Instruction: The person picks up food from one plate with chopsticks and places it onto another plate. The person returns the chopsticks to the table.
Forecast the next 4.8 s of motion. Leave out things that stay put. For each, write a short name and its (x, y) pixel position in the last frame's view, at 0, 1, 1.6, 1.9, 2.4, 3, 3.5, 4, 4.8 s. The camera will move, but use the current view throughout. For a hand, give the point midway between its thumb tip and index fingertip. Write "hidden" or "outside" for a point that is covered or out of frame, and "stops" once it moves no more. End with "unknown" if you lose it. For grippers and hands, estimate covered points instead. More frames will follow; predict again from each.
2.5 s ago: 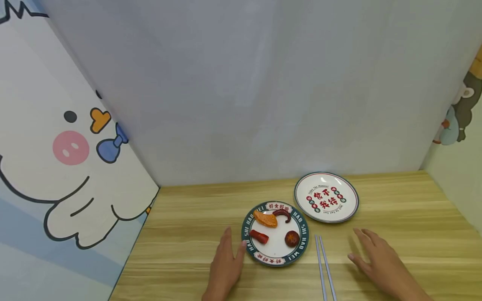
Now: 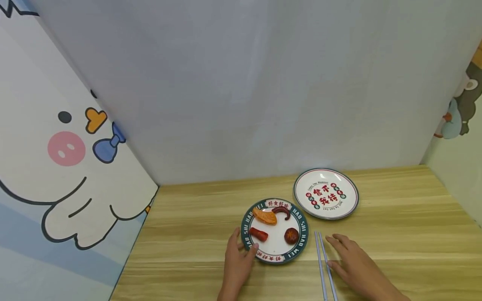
right hand: (318, 243) (316, 245) (317, 243) (316, 243) (314, 243) (310, 245) (309, 247) (308, 249) (306, 250)

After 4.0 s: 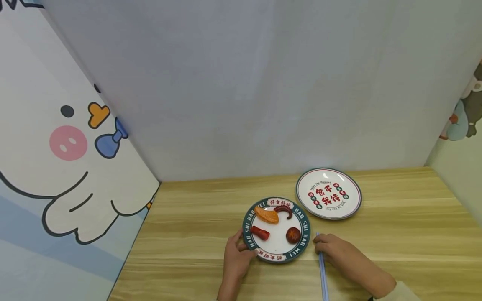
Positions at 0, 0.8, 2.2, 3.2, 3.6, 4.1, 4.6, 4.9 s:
pair of light blue chopsticks: (323, 273) (319, 273) (313, 277) (307, 278) (297, 273) (297, 251) (303, 232) (309, 225)

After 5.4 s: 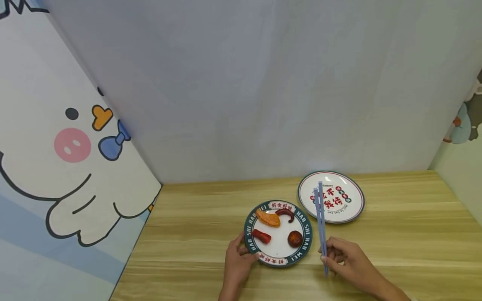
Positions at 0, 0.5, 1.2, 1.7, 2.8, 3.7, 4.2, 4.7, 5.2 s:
pair of light blue chopsticks: (322, 227) (337, 231) (364, 253) (360, 252) (357, 255) (356, 258) (358, 255) stops
right hand: (313, 249) (315, 249) (315, 249) (315, 241) (319, 239) (317, 242) (320, 240) (318, 236) (321, 234)

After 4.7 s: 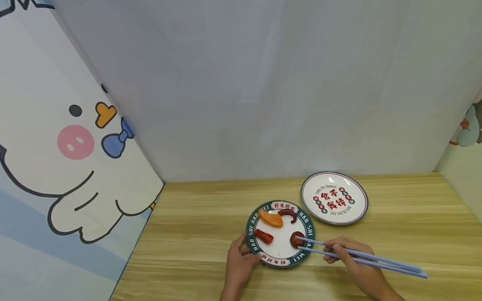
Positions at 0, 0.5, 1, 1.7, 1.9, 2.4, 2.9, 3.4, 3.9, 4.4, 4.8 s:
pair of light blue chopsticks: (359, 257) (361, 255) (360, 256) (353, 252) (351, 252) (339, 255) (332, 255) (327, 256) (320, 256) (325, 241) (330, 238)
round brown food piece: (297, 240) (297, 240) (297, 240) (297, 240) (297, 240) (297, 240) (295, 239) (292, 239) (289, 240) stops
right hand: (321, 238) (324, 235) (321, 238) (315, 236) (313, 238) (304, 240) (302, 242) (296, 243) (292, 244) (294, 232) (298, 228)

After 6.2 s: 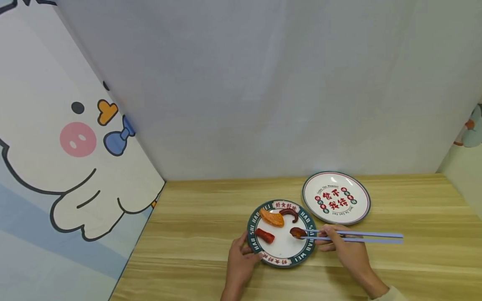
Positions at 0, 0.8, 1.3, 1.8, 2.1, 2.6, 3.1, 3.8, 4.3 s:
pair of light blue chopsticks: (351, 237) (359, 232) (365, 230) (369, 227) (371, 226) (378, 223) (381, 222) (386, 219) (390, 217)
round brown food piece: (298, 233) (303, 226) (309, 222) (311, 218) (315, 216) (320, 212) (324, 209) (329, 205) (333, 202)
right hand: (315, 221) (322, 217) (326, 214) (330, 211) (333, 209) (339, 205) (342, 203) (348, 201) (350, 198)

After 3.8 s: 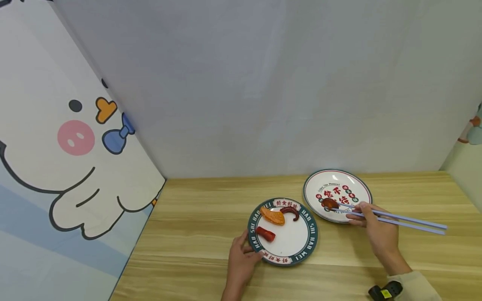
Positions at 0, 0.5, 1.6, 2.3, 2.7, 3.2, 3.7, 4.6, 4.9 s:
pair of light blue chopsticks: (388, 218) (392, 216) (391, 208) (389, 203) (387, 199) (386, 196) (383, 192) (378, 188) (376, 186)
round brown food piece: (330, 204) (335, 201) (337, 193) (338, 189) (339, 186) (339, 184) (340, 182) stops
right hand: (349, 200) (352, 197) (353, 190) (354, 186) (352, 184) (353, 181) (353, 178) (351, 175) (350, 173)

